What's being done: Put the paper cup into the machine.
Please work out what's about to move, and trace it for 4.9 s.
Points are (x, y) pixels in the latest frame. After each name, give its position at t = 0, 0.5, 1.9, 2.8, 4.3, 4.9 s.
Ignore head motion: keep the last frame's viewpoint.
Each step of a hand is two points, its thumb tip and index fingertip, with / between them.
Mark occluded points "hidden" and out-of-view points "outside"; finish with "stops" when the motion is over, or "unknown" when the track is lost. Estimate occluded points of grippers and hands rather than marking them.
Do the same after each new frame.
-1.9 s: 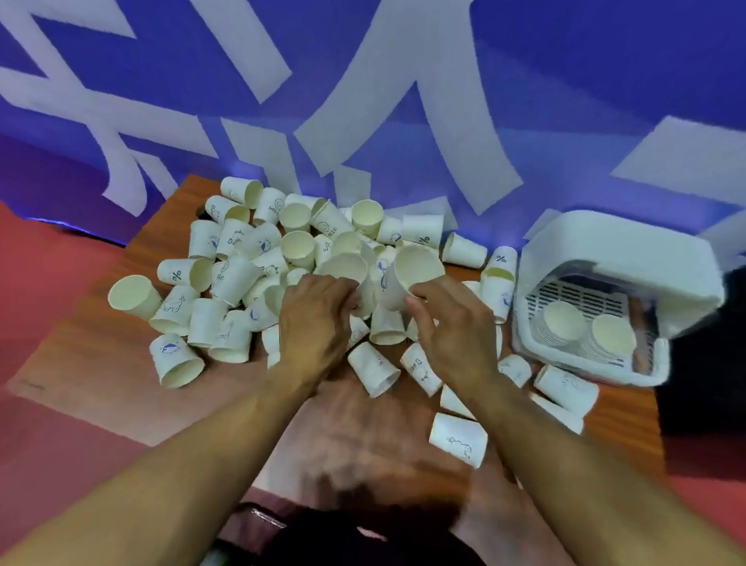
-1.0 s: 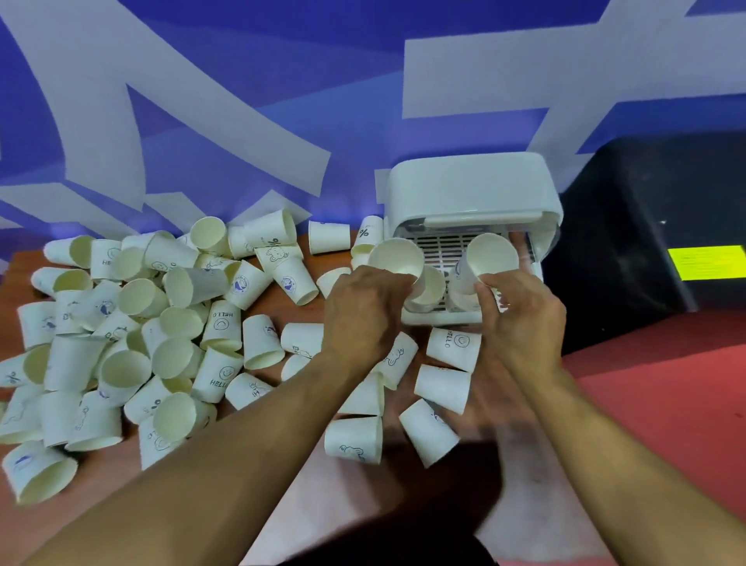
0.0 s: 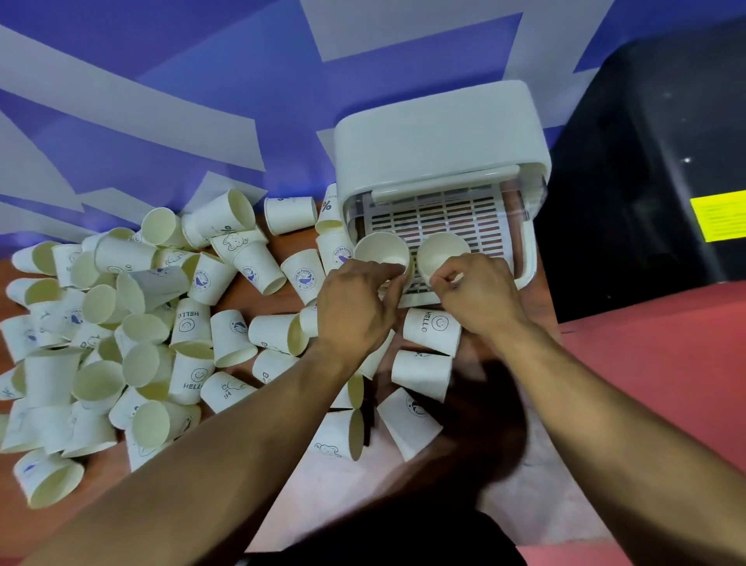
white paper cup with blue logo: (442, 254) (442, 255) (425, 270) stops
white paper cup: (52, 377) (52, 377) (52, 377) hidden (141, 283) (331, 236)
white paper cup with blue logo: (152, 289) (152, 289) (152, 289) (134, 285) (198, 275) (432, 237)
left hand: (401, 276)/(398, 272) (401, 276)/(401, 272) (56, 415)/(59, 404) (34, 373)/(41, 349) (110, 316)/(121, 302) (324, 272)/(321, 261)
right hand: (438, 279)/(432, 284) (432, 277)/(433, 280) (77, 403)/(83, 379) (117, 337)/(131, 328) (205, 313)/(202, 304) (444, 274)/(443, 273)

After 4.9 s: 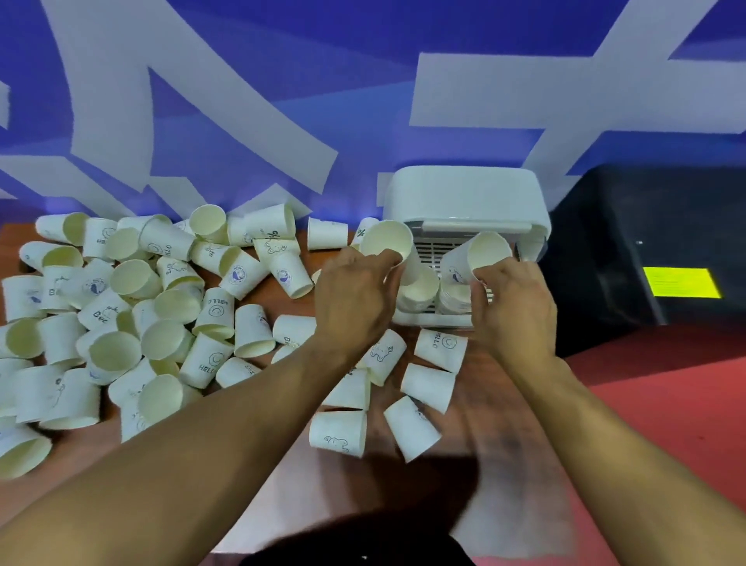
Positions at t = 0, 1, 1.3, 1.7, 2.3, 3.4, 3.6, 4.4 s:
white paper cup: (390, 247) (415, 270) (415, 280) (415, 284) (423, 285) (423, 285) hidden hidden
white paper cup with blue logo: (478, 257) (464, 279) (465, 276) (465, 276) (454, 286) hidden hidden hidden
white paper cup with blue logo: (20, 449) (20, 449) (20, 449) (20, 449) (20, 449) (20, 449) outside (42, 427)
left hand: (397, 266)/(392, 259) (415, 285)/(415, 285) (402, 304)/(414, 297) (411, 303)/(417, 293) (306, 327)/(303, 304) (7, 449)/(14, 436) (3, 454)/(20, 447) outside
right hand: (482, 285)/(481, 285) (473, 315)/(461, 305) (470, 312)/(457, 301) (465, 309)/(456, 299) (331, 306)/(329, 285) (75, 408)/(85, 385) (64, 404)/(81, 376) (53, 389)/(72, 366)

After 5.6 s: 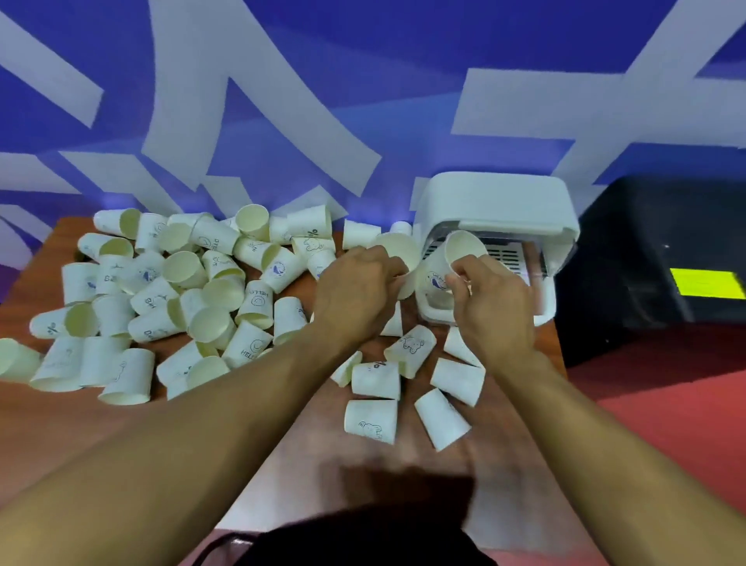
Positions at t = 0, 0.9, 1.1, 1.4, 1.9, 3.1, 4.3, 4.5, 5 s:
white paper cup with blue logo: (396, 257) (451, 260) (450, 264) (448, 277) (451, 276) hidden hidden hidden hidden
white paper cup with blue logo: (452, 259) (496, 271) (493, 275) (495, 274) (498, 269) hidden hidden hidden hidden
white paper cup: (16, 361) (16, 361) (16, 361) (16, 361) (16, 361) (16, 361) (6, 338) (31, 301) (129, 270)
left hand: (404, 273)/(400, 276) (462, 272)/(459, 273) (459, 274)/(454, 281) (452, 290)/(450, 294) (456, 292)/(453, 275) (33, 365)/(35, 357) outside outside (83, 284)/(81, 276)
right hand: (453, 275)/(457, 277) (500, 289)/(497, 299) (494, 293)/(491, 300) (492, 292)/(491, 299) (485, 287)/(485, 282) (74, 348)/(78, 333) (135, 301)/(151, 287) (155, 302)/(174, 290) (176, 291)/(201, 279)

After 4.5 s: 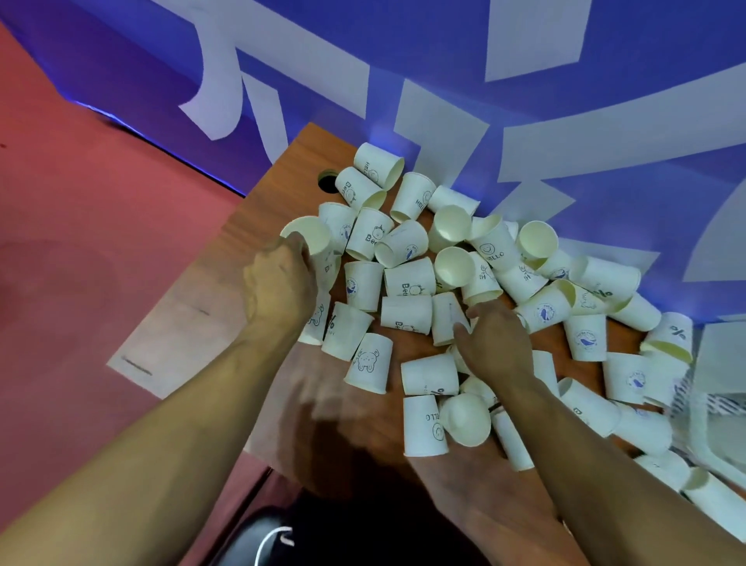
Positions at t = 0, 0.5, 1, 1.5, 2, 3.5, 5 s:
white paper cup: (310, 243) (415, 248) (471, 266) (656, 372) outside outside outside
white paper cup: hidden hidden (520, 308) (681, 389) outside outside hidden
left hand: (300, 258)/(300, 257) (402, 273)/(402, 263) (459, 287)/(456, 279) (640, 385)/(628, 378) outside outside (521, 268)/(509, 259)
right hand: (457, 323)/(470, 313) (465, 311)/(482, 301) (542, 310)/(540, 297) (700, 426)/(696, 414) outside outside (569, 299)/(571, 280)

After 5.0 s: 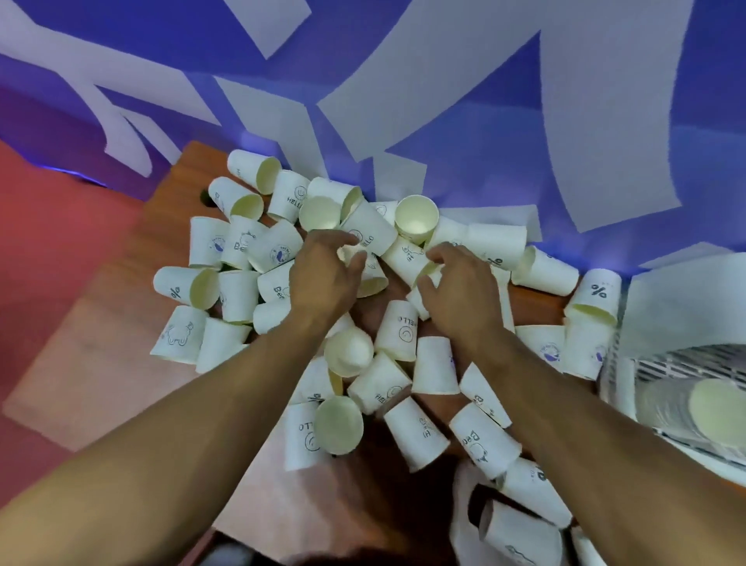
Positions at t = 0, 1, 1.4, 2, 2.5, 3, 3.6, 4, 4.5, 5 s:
white paper cup with HELLO smiley: (368, 226) (392, 228) (470, 249) outside outside outside outside (744, 405) (706, 403) (704, 403)
white paper cup with animal drawing: (408, 259) (429, 270) (563, 312) outside outside outside outside outside outside outside
left hand: (364, 249)/(357, 241) (377, 231)/(371, 202) (468, 274)/(460, 265) outside outside outside outside outside (723, 444)/(710, 435) (727, 445)/(710, 420)
right hand: (424, 274)/(427, 252) (445, 272)/(452, 265) (591, 351)/(618, 328) outside outside outside outside outside outside outside

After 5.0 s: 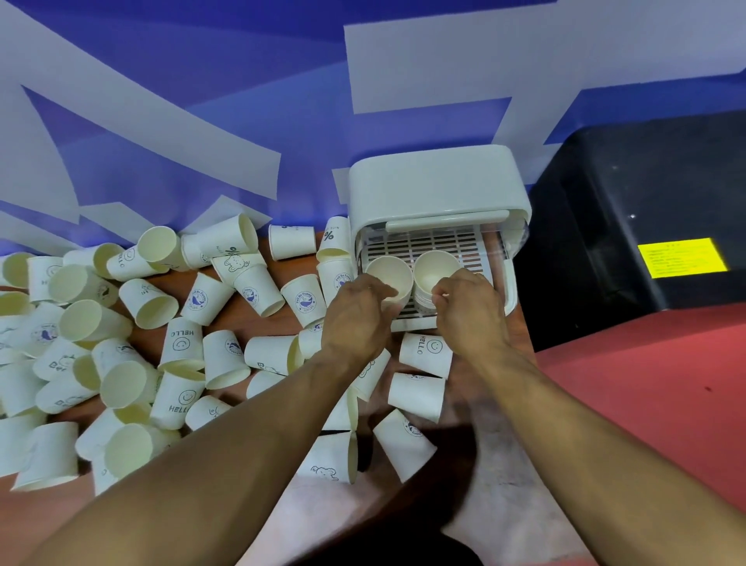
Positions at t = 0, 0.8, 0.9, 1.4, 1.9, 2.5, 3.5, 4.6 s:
white paper cup: (161, 247) (161, 247) (161, 247) (161, 247) (156, 247) (133, 262) (387, 251) (392, 275)
white paper cup with percent sign: (227, 238) (227, 238) (227, 238) (227, 238) (227, 238) (210, 253) (464, 244) (442, 267)
left hand: (395, 301)/(390, 289) (202, 289)/(195, 279) (189, 281)/(183, 274) (170, 263)/(171, 260) (174, 264)/(174, 262) (118, 273)/(108, 283) (386, 274)/(381, 270) (397, 297)/(400, 294)
right hand: (440, 295)/(437, 292) (244, 291)/(244, 272) (229, 284)/(232, 264) (205, 259)/(214, 244) (191, 241)/(208, 234) (198, 258)/(197, 258) (466, 278)/(470, 268) (440, 289)/(438, 292)

